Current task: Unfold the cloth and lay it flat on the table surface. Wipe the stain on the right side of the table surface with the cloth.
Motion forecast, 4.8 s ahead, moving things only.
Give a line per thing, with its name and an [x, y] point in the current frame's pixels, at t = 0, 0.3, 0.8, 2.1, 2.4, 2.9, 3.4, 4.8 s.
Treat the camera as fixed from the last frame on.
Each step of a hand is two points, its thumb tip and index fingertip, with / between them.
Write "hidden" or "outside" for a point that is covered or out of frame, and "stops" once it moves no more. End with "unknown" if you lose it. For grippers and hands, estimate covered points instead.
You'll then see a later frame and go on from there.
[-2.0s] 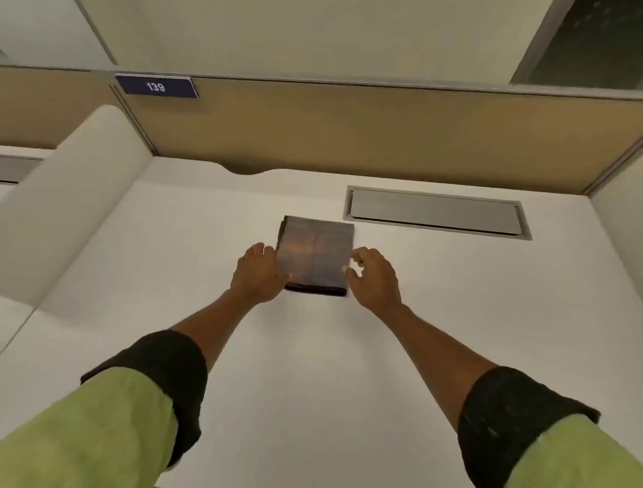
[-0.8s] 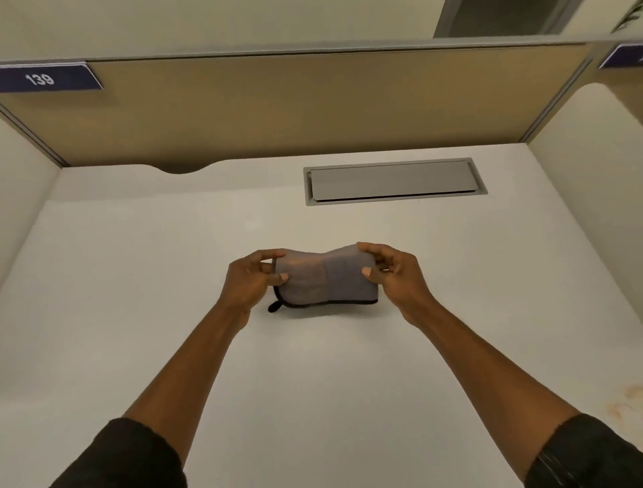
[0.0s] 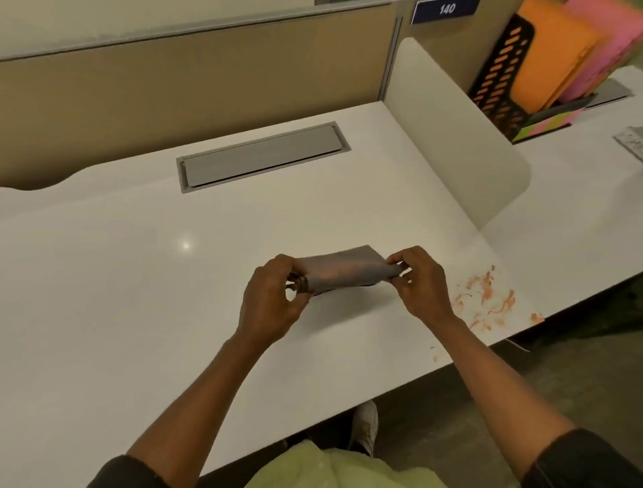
folded gray cloth: [345, 270] [374, 314] [388, 330] [385, 336] [401, 315] [418, 299] [442, 298] [431, 319]
left hand: [306, 294]/[301, 278] [355, 366]/[362, 349] [331, 322]/[328, 326] [324, 323]/[311, 294] [324, 326]/[312, 299] [324, 327]/[312, 300] [324, 328]/[312, 299] [331, 326]/[312, 301]
right hand: [393, 281]/[391, 267] [438, 309]/[412, 296] [362, 336]/[389, 299] [371, 353]/[380, 316] [380, 329]/[392, 293] [396, 317]/[408, 282] [418, 314]/[433, 282] [422, 343]/[418, 302]

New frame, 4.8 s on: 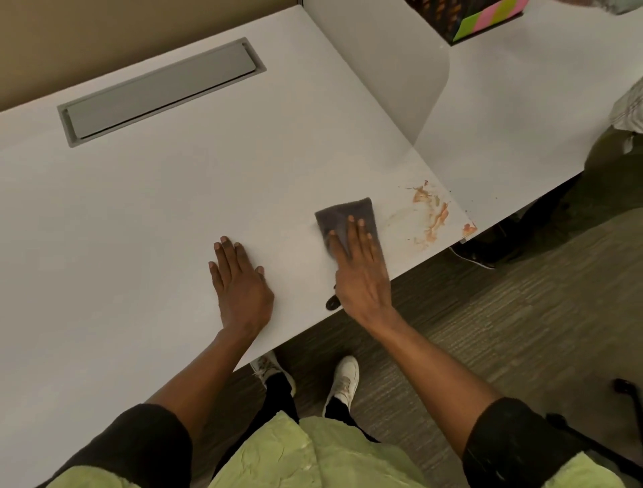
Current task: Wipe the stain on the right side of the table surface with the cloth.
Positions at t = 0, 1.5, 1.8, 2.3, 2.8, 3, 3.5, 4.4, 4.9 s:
folded gray cloth: [352, 244] [346, 243] [422, 217] [382, 194] [353, 251] [356, 225] [357, 264] [372, 215] [332, 241]
left hand: [253, 268]/[230, 245] [254, 270]/[231, 247] [256, 270]/[235, 248] [293, 268]/[285, 238] stops
right hand: [347, 270]/[340, 228] [346, 262]/[333, 224] [414, 241]/[419, 198] [378, 209]/[372, 175] [358, 286]/[341, 240] [358, 243]/[349, 200] [357, 304]/[347, 253] [380, 241]/[361, 196] [341, 268]/[317, 227]

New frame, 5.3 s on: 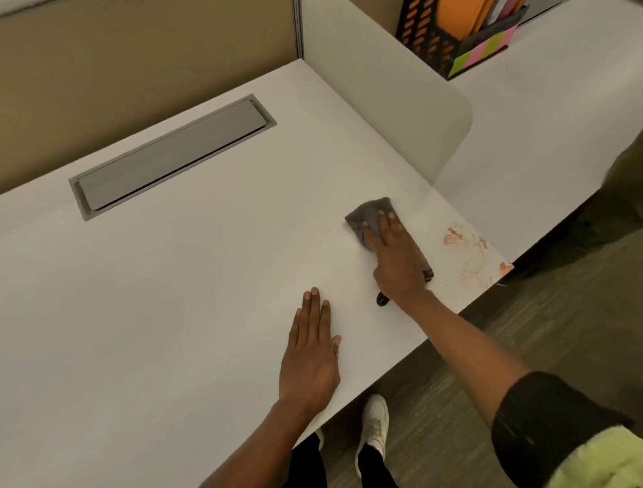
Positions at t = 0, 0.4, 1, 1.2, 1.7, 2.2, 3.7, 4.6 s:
folded gray cloth: [384, 239] [429, 279] [432, 301] [447, 251] [437, 289] [434, 313] [450, 270] [447, 225]
left hand: [332, 334]/[319, 299] [333, 334]/[321, 300] [367, 315]/[342, 285] [379, 314]/[355, 283] stops
right hand: [385, 262]/[367, 223] [430, 300]/[418, 252] [433, 326]/[421, 278] [441, 267]/[436, 227] [448, 309]/[424, 271] [439, 346]/[420, 298] [445, 286]/[435, 244] [439, 241]/[438, 201]

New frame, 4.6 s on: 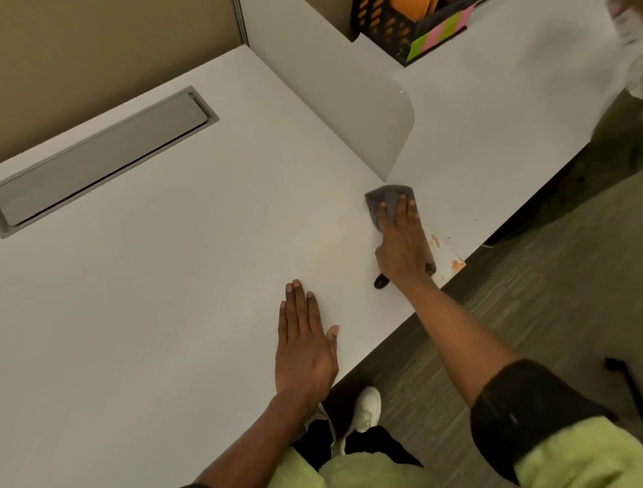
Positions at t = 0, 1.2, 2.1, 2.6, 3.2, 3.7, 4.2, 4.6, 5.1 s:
folded gray cloth: [397, 225] [422, 254] [415, 236] [438, 259] [454, 271] [444, 303] [438, 276] [427, 231] [420, 304]
left hand: [330, 323]/[304, 293] [377, 324]/[319, 292] stops
right hand: [390, 242]/[387, 200] [412, 268]/[406, 229] [408, 249]/[400, 214] [437, 271]/[422, 234] [447, 288]/[438, 247] [445, 334]/[426, 287] [442, 293]/[420, 256] [426, 240]/[407, 210] [425, 329]/[394, 292]

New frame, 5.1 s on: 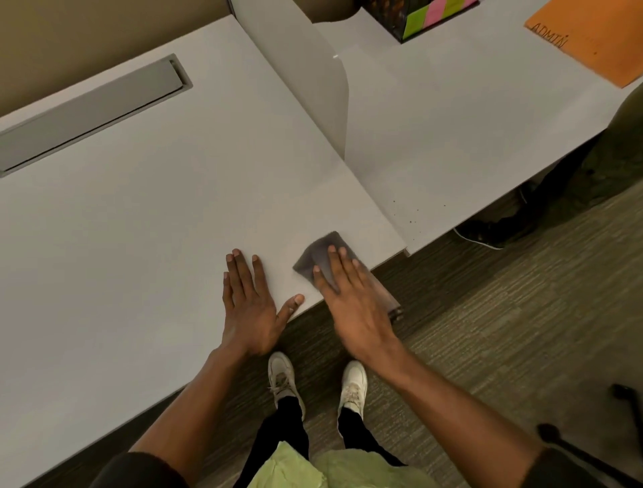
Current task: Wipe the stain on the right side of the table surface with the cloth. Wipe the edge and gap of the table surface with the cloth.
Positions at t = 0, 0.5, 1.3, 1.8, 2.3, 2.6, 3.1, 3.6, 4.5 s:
folded gray cloth: [342, 277] [355, 211] [337, 246] [343, 190] [370, 225] [352, 232] [350, 291] [352, 347] [383, 285]
left hand: [299, 294]/[252, 257] [297, 294]/[252, 257] [297, 294]/[250, 256] [296, 294]/[250, 256] [296, 293]/[249, 256] [296, 293]/[250, 256] [297, 294]/[253, 258] [298, 295]/[254, 258] [312, 303]/[284, 263]
right hand: [343, 302]/[318, 262] [349, 228]/[338, 192] [338, 277]/[315, 231] [340, 205]/[320, 172] [371, 237]/[351, 197] [350, 247]/[333, 207] [342, 331]/[343, 273] [344, 360]/[365, 323] [370, 291]/[400, 273]

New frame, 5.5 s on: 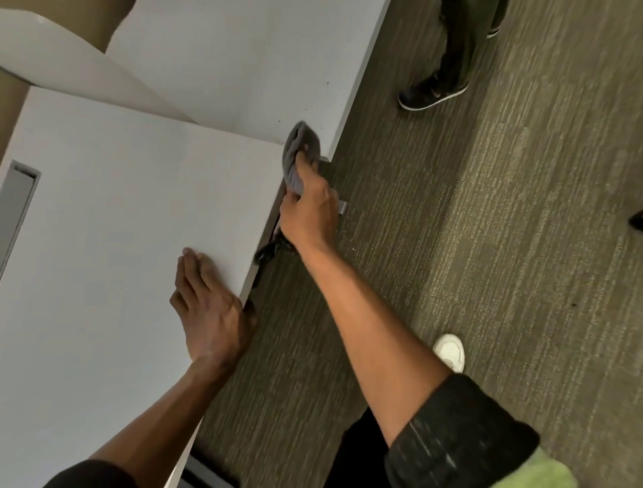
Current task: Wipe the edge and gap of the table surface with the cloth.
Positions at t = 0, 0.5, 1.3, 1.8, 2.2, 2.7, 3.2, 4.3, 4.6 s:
folded gray cloth: [298, 175] [295, 194] [296, 185] [341, 190] [335, 167] [326, 136] [298, 141] [288, 139] [266, 133]
left hand: [250, 304]/[201, 260] [256, 299]/[199, 260] [253, 304]/[200, 259] [259, 300]/[201, 261] [262, 280]/[199, 258] [241, 191]/[206, 217] [225, 181]/[208, 220] [227, 188]/[210, 222] [229, 188]/[210, 221]
right hand: [289, 195]/[298, 150] [288, 218]/[297, 174] [289, 210]/[295, 165] [340, 201]/[338, 157] [344, 174]/[328, 140] [341, 146]/[310, 107] [315, 146]/[285, 127] [312, 144]/[272, 123] [286, 136]/[253, 121]

